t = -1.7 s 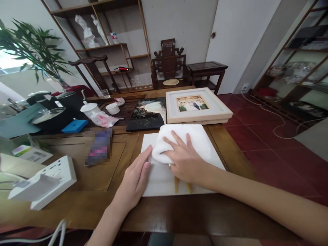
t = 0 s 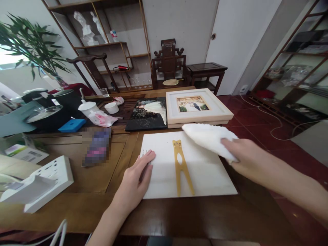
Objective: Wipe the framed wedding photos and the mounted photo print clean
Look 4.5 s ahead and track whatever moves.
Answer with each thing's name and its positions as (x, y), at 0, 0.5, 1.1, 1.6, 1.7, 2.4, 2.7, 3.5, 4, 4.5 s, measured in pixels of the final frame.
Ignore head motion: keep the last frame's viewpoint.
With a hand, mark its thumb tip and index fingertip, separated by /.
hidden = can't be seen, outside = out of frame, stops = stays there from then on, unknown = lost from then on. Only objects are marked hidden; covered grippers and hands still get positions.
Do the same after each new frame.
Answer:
white folded towel: (211, 139) (206, 147) (217, 178) (203, 145) (210, 159) (201, 140) (211, 170) (198, 163) (193, 151) (198, 187)
right hand: (234, 155)/(219, 154) (205, 163)/(196, 164) (214, 210)/(197, 203) (202, 168)/(189, 163) (208, 185)/(194, 179) (196, 157)/(186, 150) (215, 198)/(195, 189) (190, 195)/(178, 188) (184, 174)/(171, 166) (183, 232)/(175, 218)

